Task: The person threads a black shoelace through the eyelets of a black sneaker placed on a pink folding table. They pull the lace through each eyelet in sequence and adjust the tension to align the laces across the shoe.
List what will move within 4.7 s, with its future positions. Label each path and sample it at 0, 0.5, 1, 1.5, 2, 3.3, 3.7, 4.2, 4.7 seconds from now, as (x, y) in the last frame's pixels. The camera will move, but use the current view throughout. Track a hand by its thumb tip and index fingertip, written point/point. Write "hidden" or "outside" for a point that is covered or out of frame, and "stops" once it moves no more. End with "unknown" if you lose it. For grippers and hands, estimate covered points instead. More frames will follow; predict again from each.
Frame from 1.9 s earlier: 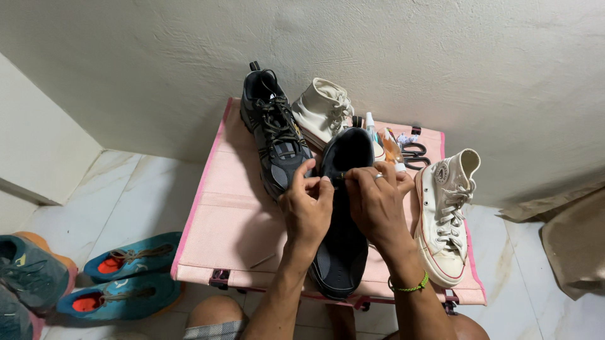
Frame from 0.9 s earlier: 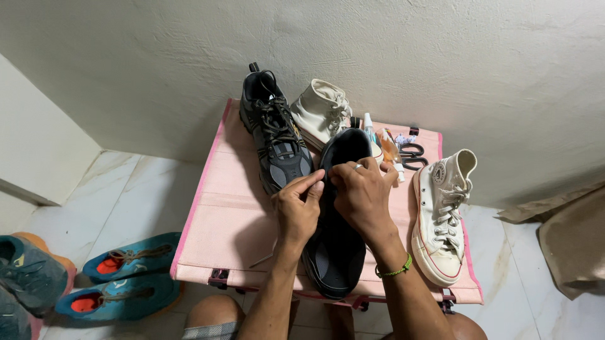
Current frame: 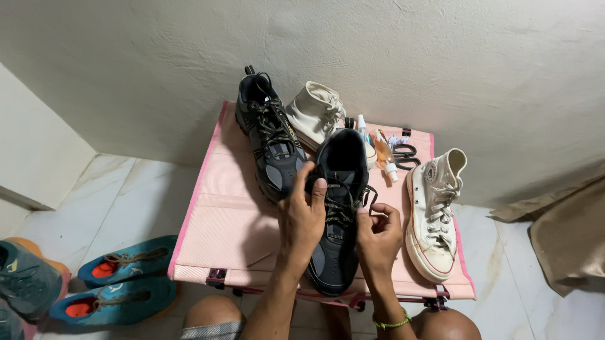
left hand: (320, 177)/(315, 162) (304, 171)/(288, 181) (325, 176)/(322, 184) (322, 178)/(316, 176) (300, 178)/(315, 182) (304, 177)/(314, 184) (291, 182)/(304, 183) (315, 176)/(316, 178) (295, 177)/(312, 180)
right hand: (364, 210)/(374, 208) (364, 197)/(367, 200) (375, 187)/(372, 182) (372, 190)/(383, 185) (371, 193)/(381, 185) (378, 190)/(381, 184) (370, 195)/(383, 182) (371, 188)/(369, 188) (387, 191)/(389, 189)

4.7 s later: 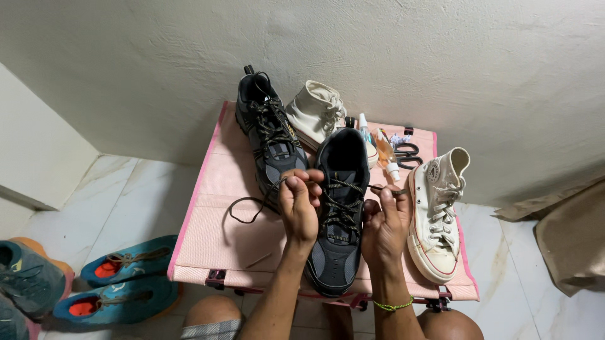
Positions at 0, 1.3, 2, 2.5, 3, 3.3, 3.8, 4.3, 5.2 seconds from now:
black speckled shoelace: (340, 198) (341, 200) (342, 197) (333, 202) (333, 202) (341, 193) (339, 201) (332, 196) (327, 189)
left hand: (292, 176)/(310, 180) (278, 171)/(291, 164) (351, 216)/(324, 235) (282, 168)/(291, 191) (304, 176)/(308, 183) (347, 201)/(351, 194) (329, 200)/(328, 195) (336, 196)/(338, 180) (315, 171)/(316, 171)
right hand: (386, 189)/(388, 187) (391, 191)/(389, 195) (360, 202)/(346, 189) (356, 217)/(346, 222) (348, 213)/(348, 202) (343, 208)/(343, 200) (351, 208)/(354, 201) (335, 197)/(332, 192) (336, 171)/(335, 172)

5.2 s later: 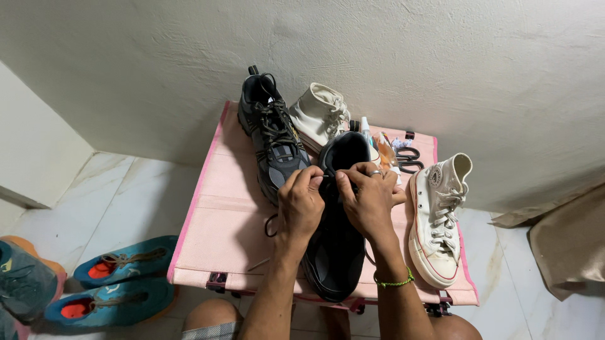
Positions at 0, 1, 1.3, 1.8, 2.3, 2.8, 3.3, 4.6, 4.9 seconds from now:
black speckled shoelace: (331, 192) (333, 188) (336, 195) (345, 197) (355, 206) (353, 201) (356, 211) (360, 215) (363, 213)
left hand: (320, 173)/(321, 173) (327, 169)/(328, 163) (339, 176)/(333, 163) (332, 178)/(334, 169) (344, 181)/(354, 172) (351, 210)/(362, 203) (347, 206)/(328, 226) (354, 181)/(360, 181) (353, 179)/(354, 185)
right hand: (339, 174)/(338, 175) (341, 179)/(336, 172) (339, 177)/(338, 174) (378, 169)/(373, 172) (370, 210)/(368, 201) (359, 218)/(356, 212) (389, 214)/(387, 210) (366, 184)/(372, 180) (363, 191)/(365, 178)

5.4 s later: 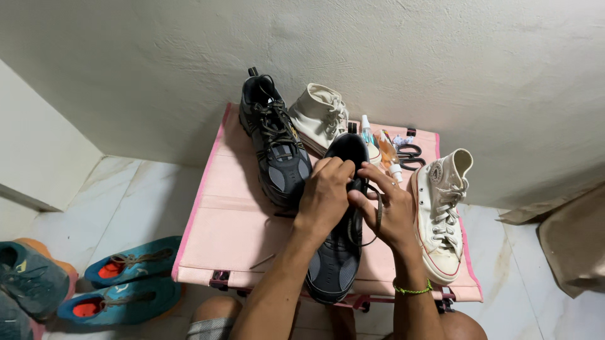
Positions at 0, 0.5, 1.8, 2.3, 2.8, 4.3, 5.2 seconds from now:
black speckled shoelace: (361, 210) (353, 197) (348, 198) (345, 194) stops
left hand: (350, 176)/(348, 181) (333, 168)/(338, 167) (346, 173)/(334, 180) (337, 169)/(336, 174) (318, 173)/(323, 182) (309, 179)/(322, 165) (308, 171)/(305, 171)
right hand: (347, 192)/(358, 171) (365, 196)/(368, 184) (376, 195)/(370, 193) (363, 188)/(370, 188) (384, 192)/(380, 191) (386, 189)/(378, 194) (383, 188)/(384, 196)

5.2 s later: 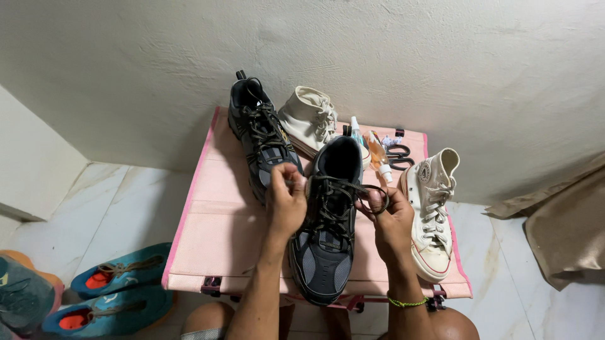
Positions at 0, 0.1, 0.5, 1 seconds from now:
left hand: (298, 173)/(295, 173) (318, 178)/(306, 173) (286, 180)/(294, 177) (309, 171)/(306, 181)
right hand: (373, 189)/(374, 196) (360, 192)/(365, 194) (386, 188)/(376, 193) (365, 192)/(365, 191)

